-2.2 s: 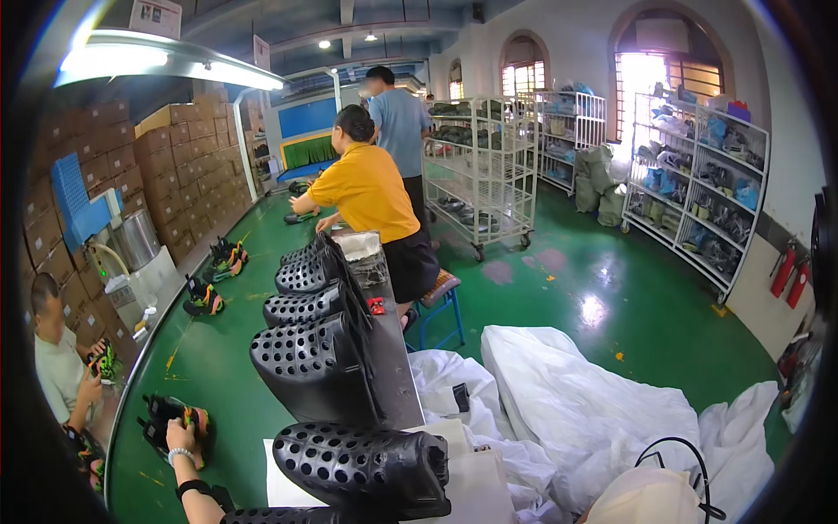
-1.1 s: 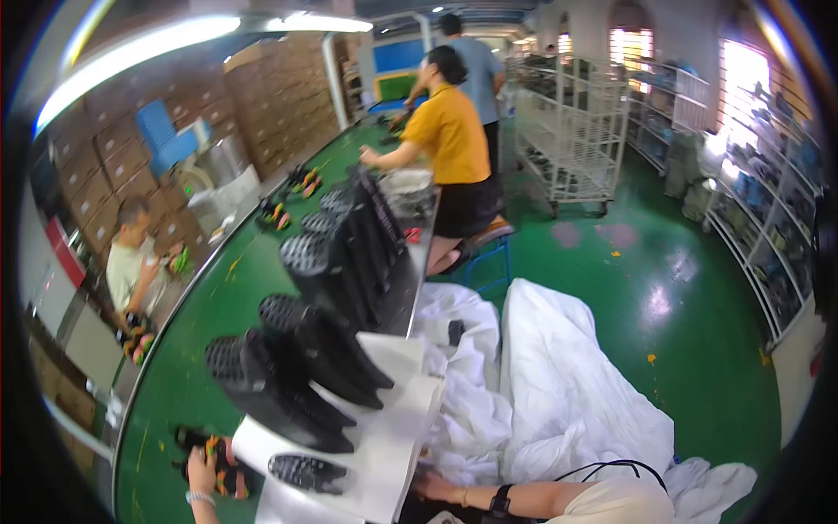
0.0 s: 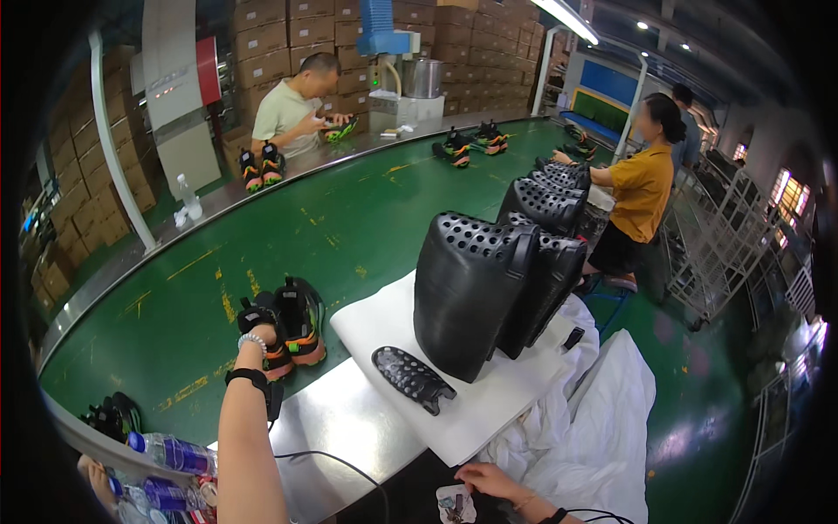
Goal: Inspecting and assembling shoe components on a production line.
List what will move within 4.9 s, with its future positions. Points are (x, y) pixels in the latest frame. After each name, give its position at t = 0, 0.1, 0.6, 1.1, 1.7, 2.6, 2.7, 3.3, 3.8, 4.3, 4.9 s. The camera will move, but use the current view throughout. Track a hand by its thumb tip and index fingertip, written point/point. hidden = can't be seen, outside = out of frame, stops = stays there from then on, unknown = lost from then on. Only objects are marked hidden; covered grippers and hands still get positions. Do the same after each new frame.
black sneaker with orange and green sole: (266, 335) (264, 331) (266, 340) (262, 340) (245, 345) (241, 349) (237, 348) (241, 354) (243, 359) (238, 365) (219, 374)
black sneaker with orange and green sole: (302, 321) (302, 321) (302, 321) (302, 321) (302, 321) (302, 321) (302, 321) (302, 321) (302, 321) (302, 321) (266, 333)
black perforated shoe insert: (482, 238) (482, 238) (477, 232) (486, 216) (282, 334) (251, 332) (247, 332) hidden hidden hidden hidden
left hand: (282, 336)/(283, 333) (284, 333)/(285, 329) (293, 350)/(295, 344) (276, 351)/(275, 346) (266, 367)/(244, 355) (276, 384)/(258, 369) (272, 386)/(258, 370) (244, 354)/(225, 331) (248, 362)/(231, 354) (240, 364)/(229, 354) (276, 358)/(267, 357)
right hand: (462, 473)/(458, 477) (472, 480)/(464, 485) (519, 216)/(540, 216) (508, 224)/(543, 224) (285, 346)/(309, 312) (248, 353)/(258, 346) (249, 346)/(255, 343) (246, 404)/(256, 382) (253, 399)/(259, 386) (254, 410)/(252, 388) (447, 375)/(453, 355)

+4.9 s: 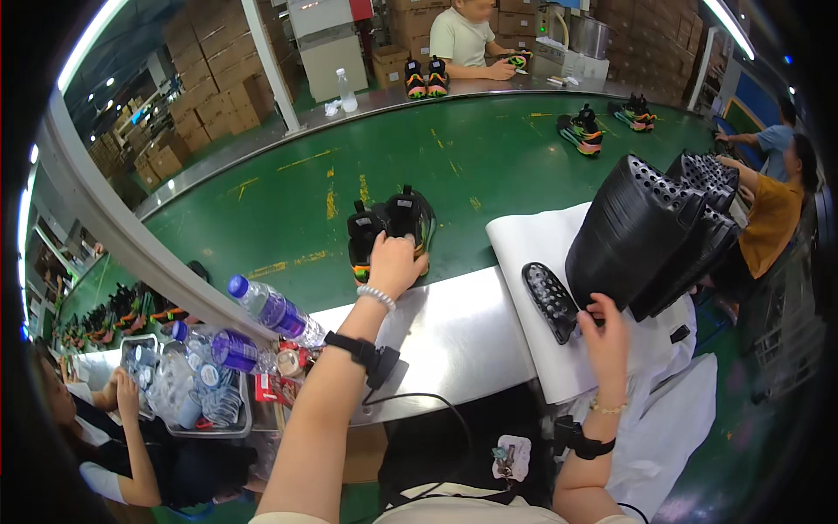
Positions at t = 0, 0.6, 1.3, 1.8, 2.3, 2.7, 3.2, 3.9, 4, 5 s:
black sneaker with orange and green sole: (365, 241) (365, 241) (365, 241) (365, 241) (365, 241) (365, 241) (365, 241) (365, 241) (365, 241) (308, 248)
black sneaker with orange and green sole: (411, 228) (422, 240) (400, 240) (392, 236) (379, 241) (367, 238) (362, 238) (352, 238) (351, 237) (368, 251)
black perforated shoe insert: (551, 301) (555, 301) (556, 298) (509, 236) (400, 227) (387, 229) (382, 232) hidden hidden hidden
left hand: (420, 251)/(410, 248) (426, 249)/(424, 248) (397, 261)/(394, 257) (417, 252)/(415, 242) (416, 277)/(401, 254) (413, 275)/(398, 256) (414, 272)/(393, 260) (402, 273)/(384, 259) (403, 273)/(386, 259) (338, 258)/(317, 253)
right hand: (583, 315)/(594, 298) (555, 339)/(576, 315) (555, 333)/(576, 309) (541, 263)/(556, 234) (407, 233)/(428, 221) (399, 244)/(413, 229) (397, 252)/(402, 233) (384, 240)/(386, 238) (381, 240)/(383, 238) (426, 310)/(426, 311)

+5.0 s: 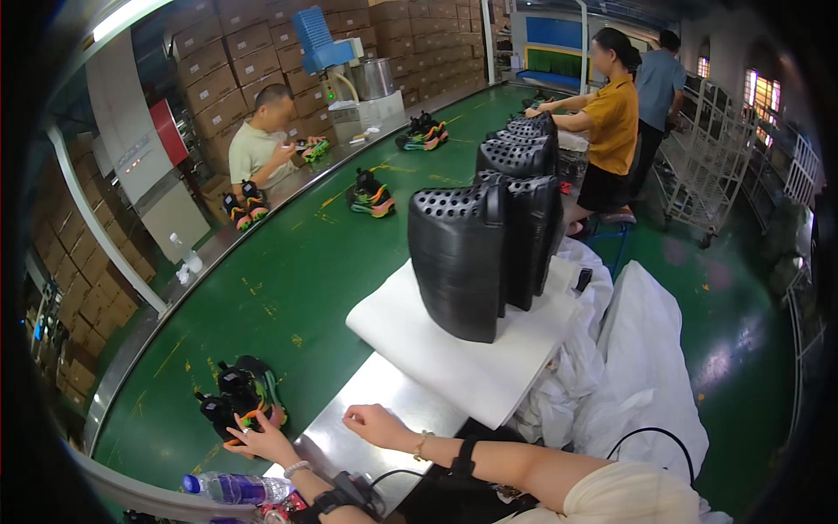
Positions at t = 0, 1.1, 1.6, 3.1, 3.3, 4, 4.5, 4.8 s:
black sneaker with orange and green sole: (227, 421) (191, 442) stops
right hand: (345, 419)/(348, 419) (340, 422)/(349, 421) (343, 419)/(351, 420) (356, 418)/(361, 419) (329, 431)/(334, 433) (348, 413)/(351, 416) stops

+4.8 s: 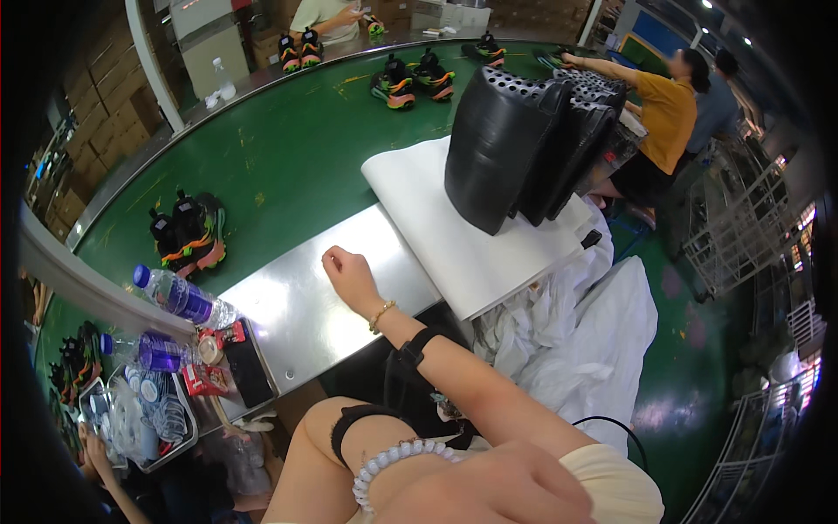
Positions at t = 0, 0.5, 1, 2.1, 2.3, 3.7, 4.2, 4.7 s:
black sneaker with orange and green sole: (392, 84) (392, 84) (392, 84) (392, 84) (376, 90) (299, 185) (294, 192) (290, 196)
black sneaker with orange and green sole: (432, 77) (432, 77) (432, 77) (432, 77) (432, 77) (341, 148) (330, 178) (325, 187)
right hand: (326, 255)/(327, 259) (326, 257)/(328, 262) (325, 257)/(328, 261) (353, 346)/(356, 347) unknown

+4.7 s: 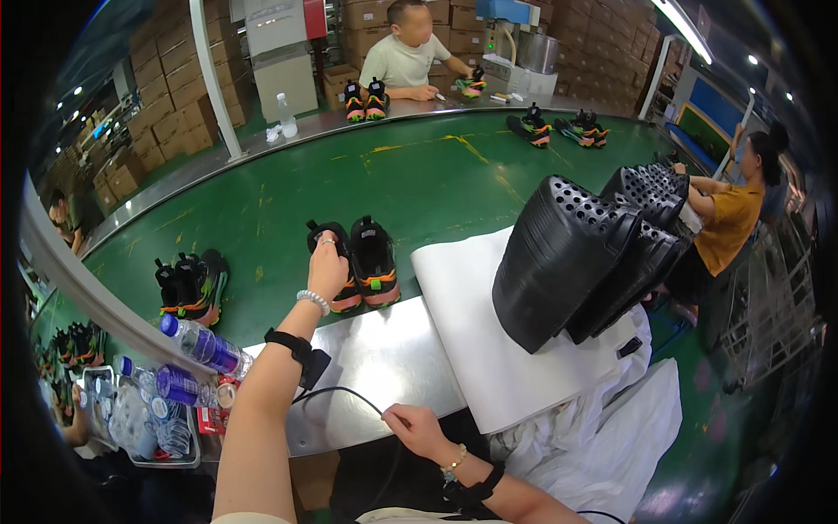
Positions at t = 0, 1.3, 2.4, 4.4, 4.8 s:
black sneaker with orange and green sole: (334, 267) (331, 275) (320, 269) (285, 277) (271, 281)
black sneaker with orange and green sole: (375, 262) (375, 262) (375, 262) (375, 262) (331, 270)
black perforated shoe insert: (589, 211) (578, 205) (327, 259) hidden hidden
black perforated shoe insert: (659, 237) hidden hidden (654, 237) (711, 223)
left hand: (341, 251)/(339, 246) (347, 267)/(345, 266) (331, 311)/(318, 289) (275, 259)/(266, 247) (340, 266)/(334, 261)
right hand: (386, 415)/(387, 417) (599, 218)/(630, 232) (318, 276)/(327, 273) (655, 252)/(664, 230) (725, 273)/(725, 255)

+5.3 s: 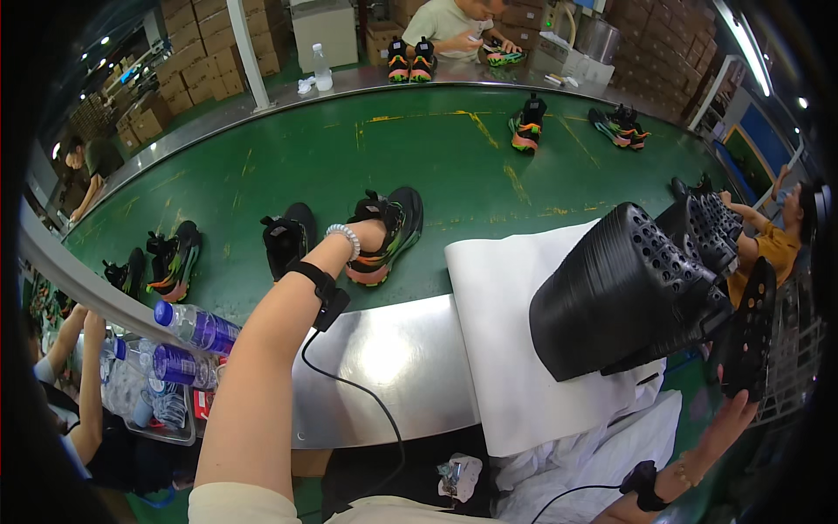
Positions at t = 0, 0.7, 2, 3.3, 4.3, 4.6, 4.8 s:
black sneaker with orange and green sole: (386, 236) (358, 246) (334, 251) (290, 248) (273, 236) stops
black perforated shoe insert: (749, 330) (772, 354) (335, 237) hidden hidden hidden hidden
black sneaker with orange and green sole: (528, 124) (528, 124) (528, 124) (528, 124) (528, 124) (455, 156) (489, 154)
left hand: (378, 236)/(384, 232) (352, 260)/(350, 258) (361, 286)/(334, 267) (309, 281)/(288, 264) (480, 175)/(475, 136) (489, 170)/(486, 146) (519, 173)/(532, 145)
right hand: (745, 392)/(751, 368) (755, 436)/(769, 393) (343, 257)/(350, 247) (322, 282)/(326, 274) (388, 424)/(384, 415) (385, 430)/(382, 424) (391, 418)/(389, 413)

